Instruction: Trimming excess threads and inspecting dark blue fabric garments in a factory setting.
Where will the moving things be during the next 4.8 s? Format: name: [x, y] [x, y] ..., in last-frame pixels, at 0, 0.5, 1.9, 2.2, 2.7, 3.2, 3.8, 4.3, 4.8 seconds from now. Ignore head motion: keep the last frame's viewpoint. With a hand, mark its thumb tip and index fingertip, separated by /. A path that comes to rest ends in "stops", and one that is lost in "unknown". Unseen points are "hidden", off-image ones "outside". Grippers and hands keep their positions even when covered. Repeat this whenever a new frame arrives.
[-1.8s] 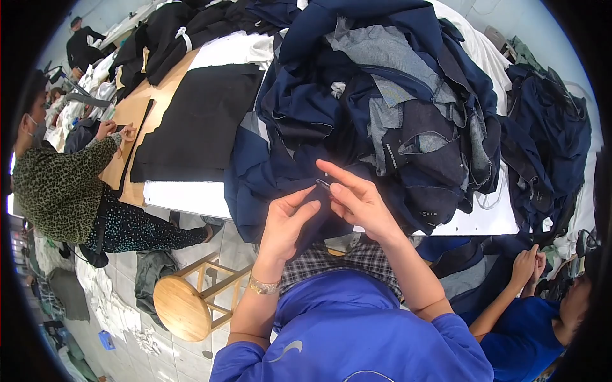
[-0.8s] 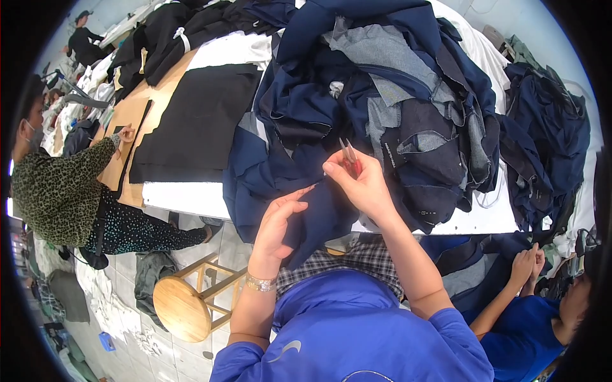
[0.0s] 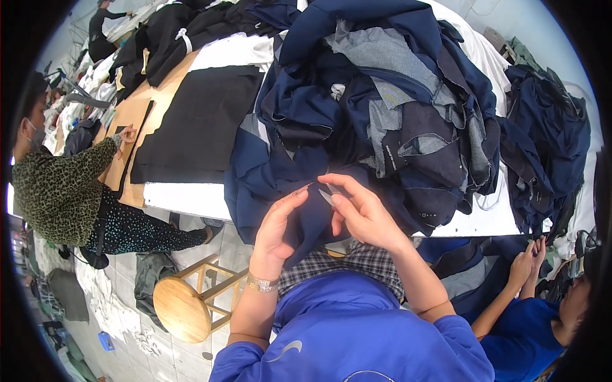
red-handled thread snips: [334, 198] [332, 196] [330, 193] [329, 193] [329, 192] [329, 191] [334, 202] [357, 169] [352, 185]
navy blue fabric garment: [312, 218] [312, 218] [315, 218] [314, 218] [314, 217] [317, 219] [318, 225] stops
left hand: [303, 192]/[318, 186] [303, 195]/[318, 189] [307, 191]/[317, 190] [308, 191]/[317, 189] [308, 192]/[320, 189] [319, 198]/[322, 189] [318, 200]/[325, 193] [322, 205]/[327, 198] [323, 208]/[327, 201]
right hand: [336, 199]/[323, 183] [333, 197]/[320, 182] [337, 200]/[322, 174] [336, 200]/[322, 175] [337, 198]/[322, 174] [336, 198]/[322, 172] [336, 201]/[330, 187] [339, 175]/[340, 173] [335, 184]/[338, 177]

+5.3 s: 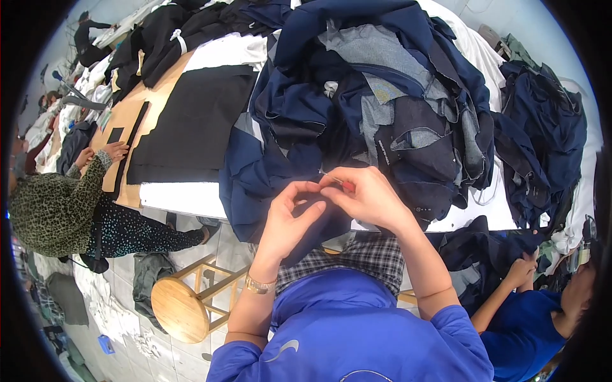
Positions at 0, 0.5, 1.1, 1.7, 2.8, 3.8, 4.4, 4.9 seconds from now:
red-handled thread snips: [345, 186] [344, 177] [347, 178] [354, 173] [351, 164] [339, 188] [331, 191] [342, 175]
left hand: [324, 206]/[321, 187] [320, 202]/[311, 178] [308, 194]/[308, 191] [322, 201]/[322, 192] [322, 205]/[323, 192] [315, 198]/[320, 191] [317, 198]/[321, 189] [310, 194]/[319, 189]
right hand: [327, 192]/[330, 185] [330, 198]/[335, 195] [336, 198]/[339, 197] [339, 192]/[341, 192] [328, 179]/[330, 176] [337, 197]/[355, 193] [331, 199]/[351, 196] [332, 193]/[342, 189]

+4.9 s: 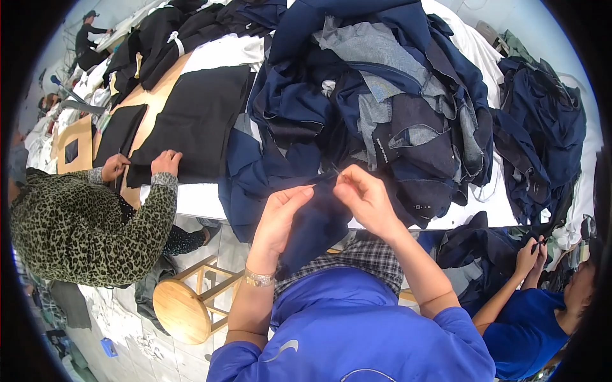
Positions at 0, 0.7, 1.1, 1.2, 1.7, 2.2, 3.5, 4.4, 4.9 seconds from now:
red-handled thread snips: [340, 174] [350, 198] [357, 194] [362, 194] [365, 195] [366, 193] [364, 185] [363, 183] [368, 188]
navy blue fabric garment: [316, 220] [327, 215] [338, 219] [340, 219] [339, 217] [334, 220] [335, 216] [334, 215] [346, 223]
left hand: [308, 193]/[317, 188] [325, 204]/[321, 181] [336, 205]/[323, 177] [337, 205]/[324, 184] [331, 207]/[331, 192] [325, 195]/[327, 195] [326, 195]/[328, 198] [324, 193]/[331, 193] [356, 227]/[349, 200]
right hand: [330, 191]/[341, 187] [334, 196]/[338, 188] [342, 195]/[340, 192] [348, 196]/[342, 194] [351, 203]/[344, 197] [350, 200]/[347, 194] [350, 192]/[346, 198] [352, 191]/[346, 195] [347, 195]/[347, 195]

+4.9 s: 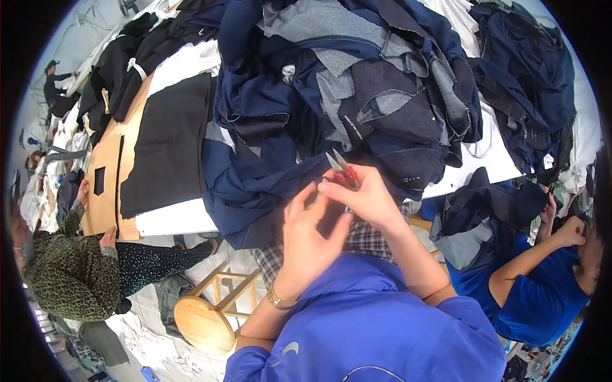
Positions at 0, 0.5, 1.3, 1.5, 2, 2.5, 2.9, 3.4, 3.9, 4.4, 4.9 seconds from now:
red-handled thread snips: [344, 172] [364, 163] [349, 170] [339, 178] [348, 172] [335, 177] [333, 178] [335, 167] [333, 180] [366, 170] [360, 175]
navy blue fabric garment: [328, 214] [342, 212] [325, 194] [319, 197] [319, 196] [317, 201] [316, 202] [326, 207] [324, 207] [330, 206] [329, 208]
left hand: [340, 215]/[327, 188] [331, 184]/[333, 156] [307, 171]/[318, 167] [302, 171]/[316, 167] [292, 168]/[310, 162] [291, 170]/[312, 163] [295, 171]/[314, 166] [316, 180]/[320, 168] [310, 176]/[316, 167] [314, 180]/[320, 169] [316, 179]/[319, 171]
right hand: [322, 185]/[325, 184] [350, 181]/[342, 178] [349, 180]/[339, 161] [338, 187]/[329, 161] [344, 177]/[340, 150] [333, 183]/[328, 153] [332, 185]/[325, 155] [346, 168]/[329, 145] [344, 177]/[325, 158] [343, 171]/[339, 157] [336, 167]/[335, 159]

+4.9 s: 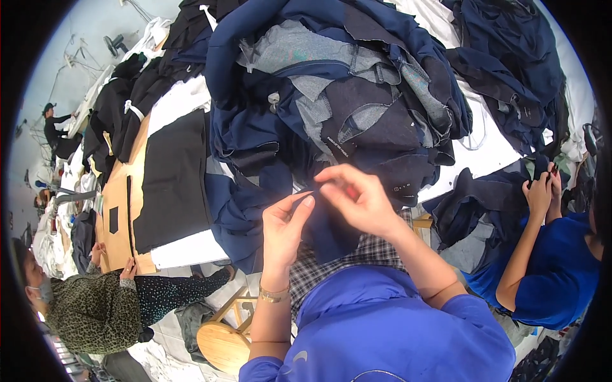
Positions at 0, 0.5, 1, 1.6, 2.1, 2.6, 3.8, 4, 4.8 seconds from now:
red-handled thread snips: [351, 191] [333, 193] [325, 194] [339, 178] [333, 209] [342, 195] [334, 184] [319, 197] [330, 216]
navy blue fabric garment: [327, 225] [326, 224] [327, 227] [322, 223] [325, 230] [309, 227] [310, 229] [312, 231] [297, 240]
left hand: [311, 200]/[314, 191] [309, 198]/[310, 190] [312, 201]/[312, 190] [303, 197]/[304, 192] [308, 210]/[313, 202] [286, 212]/[296, 205] [291, 212]/[296, 205] [294, 211]/[298, 203] [273, 229]/[271, 224]
right hand: [328, 186]/[325, 179] [333, 198]/[340, 199] [325, 200]/[335, 200] [318, 197]/[321, 197] [327, 204]/[318, 192] [322, 208]/[311, 197] [310, 189]/[311, 189] [307, 202]/[303, 194] [309, 228]/[317, 218]

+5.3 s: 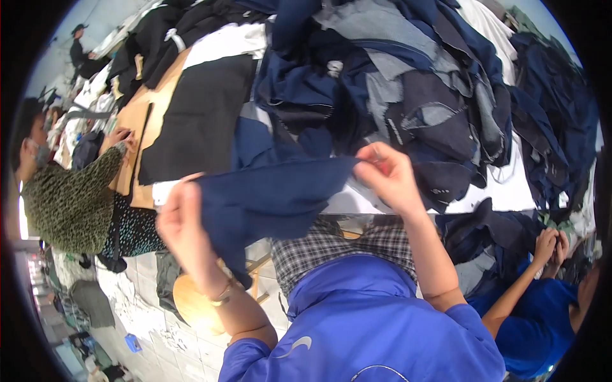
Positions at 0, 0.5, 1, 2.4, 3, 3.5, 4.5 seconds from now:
red-handled thread snips: [381, 164] [372, 161] [330, 165] [331, 159] [332, 159] [321, 178] [321, 174]
navy blue fabric garment: [268, 199] [300, 199] [301, 206] [305, 204] [306, 202] [303, 205] [306, 216]
left hand: [189, 185]/[195, 177] [267, 182]/[282, 182] [277, 180]/[293, 183] [283, 180]/[298, 181] [291, 183]/[299, 180] [289, 182]/[300, 177] [304, 187]/[314, 177]
right hand: [355, 168]/[356, 162] [356, 162]/[352, 147] [309, 172]/[305, 160] [309, 169]/[318, 170] [312, 165]/[315, 168] [322, 185]/[307, 164] [318, 182]/[311, 160]

